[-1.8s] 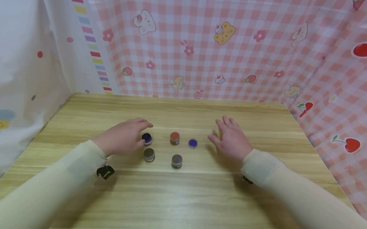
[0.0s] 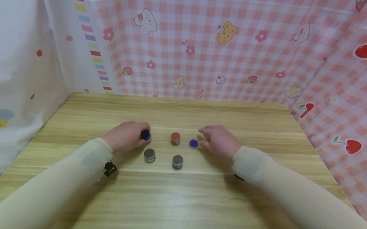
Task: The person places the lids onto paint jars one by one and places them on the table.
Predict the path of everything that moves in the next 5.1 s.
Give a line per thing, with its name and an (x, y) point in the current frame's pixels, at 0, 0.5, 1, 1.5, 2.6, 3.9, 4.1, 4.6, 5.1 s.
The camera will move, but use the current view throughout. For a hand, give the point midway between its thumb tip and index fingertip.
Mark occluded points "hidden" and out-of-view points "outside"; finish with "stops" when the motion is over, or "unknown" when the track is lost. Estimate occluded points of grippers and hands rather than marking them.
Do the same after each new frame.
dark blue paint jar: (146, 136) (146, 134) (148, 132) (151, 132) (164, 137) (170, 141) stops
blue paint jar lid: (194, 144) (193, 143) (194, 144) (196, 139) (181, 136) (177, 139) stops
left hand: (149, 138) (150, 136) (152, 134) (154, 134) (166, 139) (174, 142) stops
right hand: (197, 136) (192, 141) (192, 144) (194, 140) (180, 137) (176, 141) stops

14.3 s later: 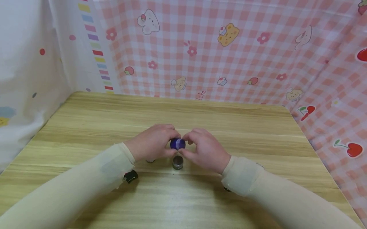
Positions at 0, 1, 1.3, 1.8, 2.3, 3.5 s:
dark blue paint jar: (174, 144) (174, 144) (173, 144) (172, 143) (166, 136) (154, 138)
blue paint jar lid: (181, 144) (180, 144) (180, 144) (179, 142) (170, 135) (153, 134)
left hand: (178, 146) (178, 146) (178, 146) (177, 145) (169, 140) (155, 139)
right hand: (180, 146) (179, 146) (179, 146) (178, 146) (187, 130) unknown

